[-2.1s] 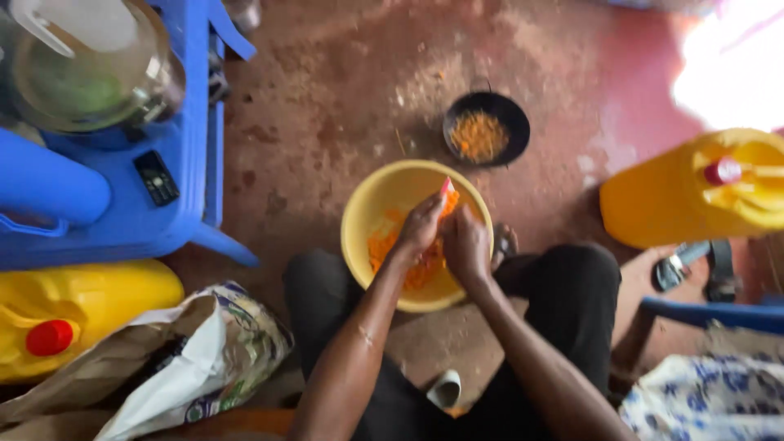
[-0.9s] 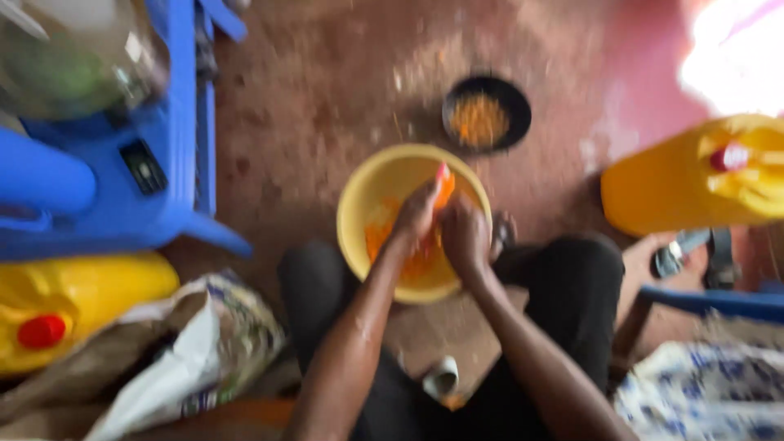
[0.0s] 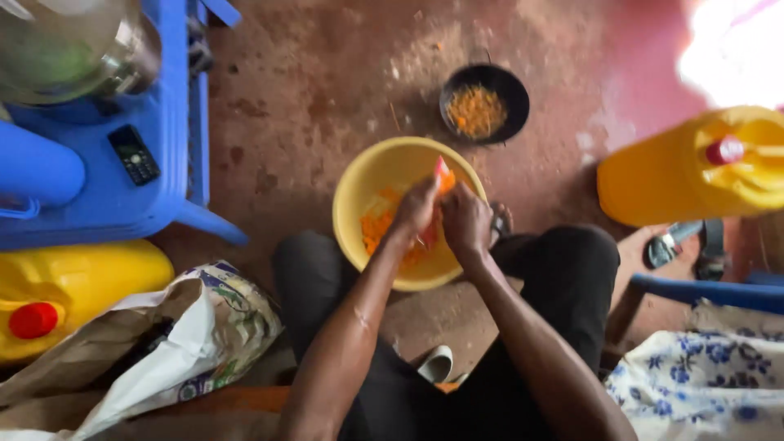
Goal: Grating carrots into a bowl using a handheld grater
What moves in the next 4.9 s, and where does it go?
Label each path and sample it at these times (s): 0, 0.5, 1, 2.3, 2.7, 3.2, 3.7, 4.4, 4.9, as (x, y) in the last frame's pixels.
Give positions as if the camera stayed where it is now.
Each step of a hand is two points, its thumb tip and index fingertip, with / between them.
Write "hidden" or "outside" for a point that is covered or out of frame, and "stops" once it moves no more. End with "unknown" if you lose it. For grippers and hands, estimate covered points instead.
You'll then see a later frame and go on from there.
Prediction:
pink handheld grater: (437, 194) (435, 191) (437, 193) (436, 190) (436, 187) (430, 197) (422, 195) (415, 189) (415, 184)
small carrot stub: hidden hidden hidden hidden hidden (440, 197) (430, 203) (423, 209) (423, 206)
left hand: (438, 174)/(444, 172) (440, 171)/(445, 175) (440, 172)/(446, 172) (436, 169)/(446, 166) (433, 174)/(441, 171) (433, 168)/(437, 164) (422, 170)/(423, 165) (415, 176)/(416, 173) (415, 178)/(416, 175)
right hand: (445, 197)/(450, 204) (442, 196)/(444, 200) (449, 195)/(446, 203) (446, 194)/(445, 203) (437, 210)/(437, 217) (444, 195)/(447, 199) (429, 207)/(431, 201) (420, 215)/(424, 210) (417, 211)/(420, 204)

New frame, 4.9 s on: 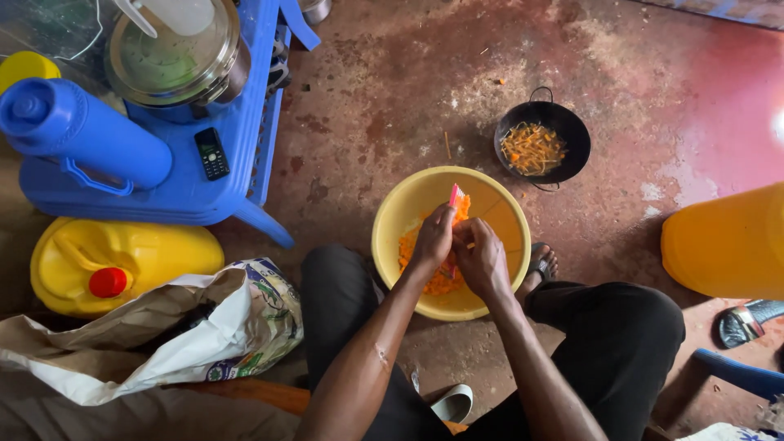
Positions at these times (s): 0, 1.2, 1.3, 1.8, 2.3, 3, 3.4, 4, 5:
pink handheld grater: (456, 213) (451, 213) (451, 213) (447, 204) (460, 217) (457, 209) (470, 226) (464, 220) (459, 203)
small carrot stub: (459, 235) (454, 237) (455, 236) (476, 217) (639, 120) hidden hidden hidden hidden
left hand: (456, 207)/(458, 204) (451, 201)/(454, 200) (451, 200)/(454, 199) (459, 201)/(452, 213) (471, 211)/(461, 226) (468, 217)/(455, 206) (474, 245)/(457, 207) (467, 246)/(455, 223) (466, 220)/(451, 208)
right hand: (453, 240)/(457, 233) (446, 243)/(452, 239) (448, 240)/(453, 236) (478, 219)/(481, 209) (644, 128)/(645, 123) (488, 192)/(495, 186) (486, 225)/(499, 228) (506, 196)/(499, 206) (400, 291)/(410, 289)

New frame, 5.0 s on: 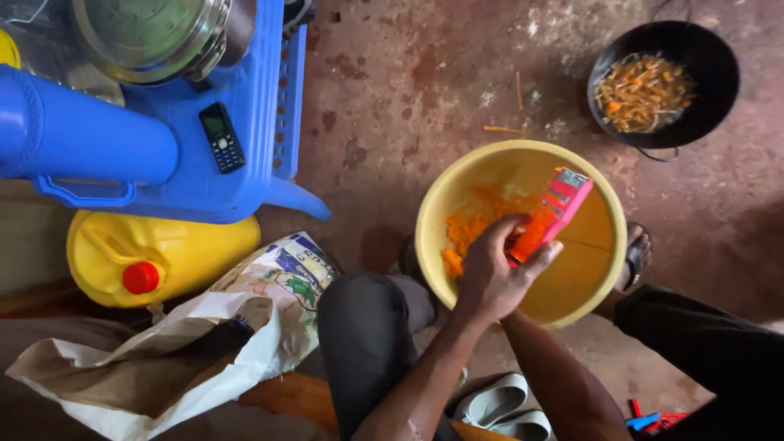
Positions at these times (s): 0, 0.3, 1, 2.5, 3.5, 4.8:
pink handheld grater: (548, 218) (541, 214) (512, 258) (521, 231) (546, 228) (543, 226)
peeled carrot piece: (452, 261) (472, 259) (565, 250) (529, 252) (554, 249) (551, 239)
left hand: (558, 248)/(532, 221) (550, 241)/(527, 217) (537, 248)/(527, 234) (531, 205)/(527, 187) (556, 215)/(560, 201) (554, 214)/(554, 201)
right hand: (448, 275)/(459, 270) (462, 281)/(480, 270) (549, 273)/(574, 266) (523, 262)/(531, 250) (556, 254)/(559, 249) (546, 252)/(561, 243)

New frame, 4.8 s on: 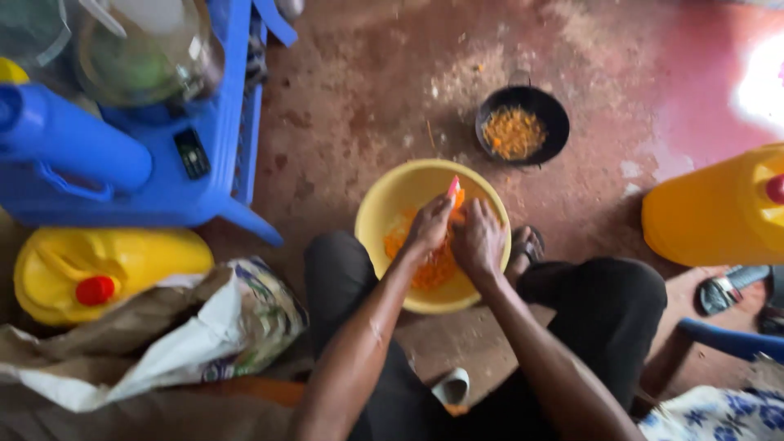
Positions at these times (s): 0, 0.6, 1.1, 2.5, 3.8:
right hand: (455, 227)/(463, 217) (450, 241)/(458, 234) (449, 233)/(456, 231) (461, 225)/(470, 216) (452, 238)/(460, 234)

